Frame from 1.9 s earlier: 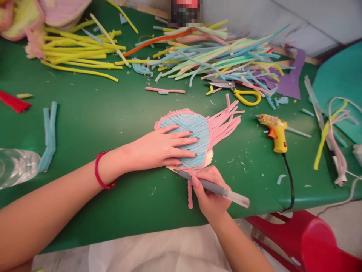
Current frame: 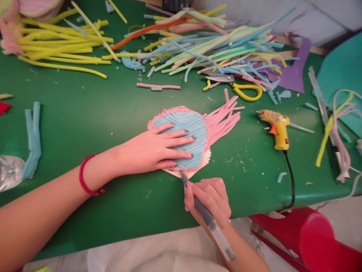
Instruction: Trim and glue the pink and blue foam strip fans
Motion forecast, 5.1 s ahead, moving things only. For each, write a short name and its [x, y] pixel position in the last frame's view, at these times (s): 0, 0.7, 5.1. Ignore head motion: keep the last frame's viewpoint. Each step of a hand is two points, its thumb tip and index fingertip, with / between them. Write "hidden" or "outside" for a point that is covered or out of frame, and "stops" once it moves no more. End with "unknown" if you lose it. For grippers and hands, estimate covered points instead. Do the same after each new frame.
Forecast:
gray pen with clear cap: [207, 216] [201, 215] [144, 165]
left hand: [177, 164]/[191, 159] [177, 164]/[192, 159] [179, 109]/[167, 108]
right hand: [188, 185]/[186, 188] [183, 189]/[182, 190] [138, 174]/[151, 168]

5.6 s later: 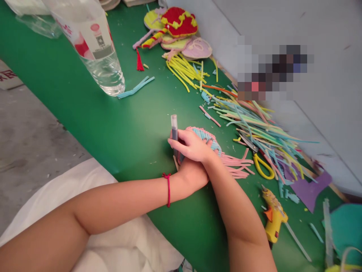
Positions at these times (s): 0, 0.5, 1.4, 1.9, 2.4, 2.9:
gray pen with clear cap: [175, 139] [174, 142] [176, 138] [178, 134] [181, 131] [175, 139]
left hand: [213, 134]/[207, 130] [211, 136]/[205, 132] [201, 141]/[201, 132] [197, 143]/[200, 137] unknown

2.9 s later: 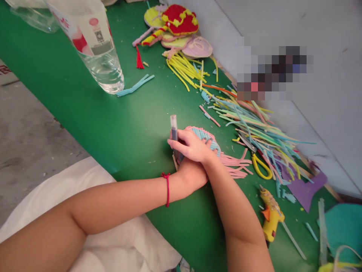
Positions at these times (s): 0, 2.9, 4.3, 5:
gray pen with clear cap: [175, 138] [191, 119] [183, 121] [180, 123]
right hand: [168, 141]/[176, 146] [180, 120]/[180, 128] [174, 123]/[181, 135] [173, 125]/[180, 136]

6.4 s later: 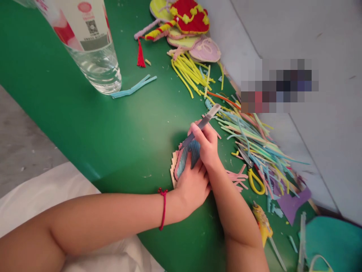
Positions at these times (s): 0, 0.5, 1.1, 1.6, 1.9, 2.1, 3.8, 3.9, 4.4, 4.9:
gray pen with clear cap: [199, 127] [207, 116] [185, 127] [184, 128] [183, 129] [192, 123] [205, 121] [203, 121] [192, 129] [198, 123]
right hand: [192, 125]/[191, 137] [198, 115]/[197, 119] [181, 127]/[182, 139] [179, 129]/[183, 141] [178, 130]/[182, 141] [186, 123]/[188, 134] [202, 117]/[197, 129] [201, 119]/[195, 129] [186, 131]/[185, 139] [194, 122]/[192, 131]

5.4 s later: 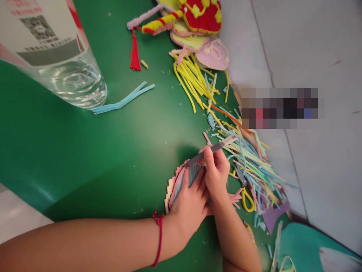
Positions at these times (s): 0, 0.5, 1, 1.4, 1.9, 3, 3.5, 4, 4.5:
gray pen with clear cap: [210, 152] [206, 151] [205, 151] [208, 151] [212, 149] [218, 149] [217, 148] [222, 150] [223, 149]
right hand: [205, 149]/[199, 154] [202, 149]/[197, 155] [201, 149]/[196, 156] [205, 149]/[199, 155] [209, 147]/[203, 156] [217, 147]/[207, 153] [212, 146]/[204, 152] [218, 148]/[208, 153] [221, 146]/[211, 152]

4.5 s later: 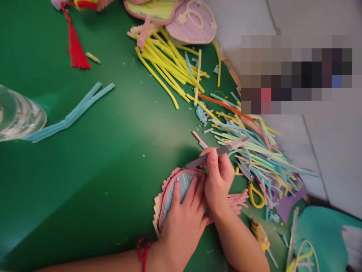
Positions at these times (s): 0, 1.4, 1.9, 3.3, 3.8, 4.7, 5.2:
gray pen with clear cap: [215, 154] [269, 185] [244, 172] [222, 157] [224, 159] [224, 161] [226, 166]
left hand: [208, 210]/[212, 187] [209, 229]/[214, 196] [201, 231]/[213, 203] [202, 226]/[209, 201] [202, 225]/[209, 201] [203, 224]/[209, 201] [203, 224]/[212, 199]
right hand: [212, 152]/[201, 159] [282, 184]/[249, 181] [250, 169]/[231, 174] [218, 152]/[209, 163] [220, 154]/[209, 162] [217, 157]/[209, 165] [216, 162]/[210, 163]

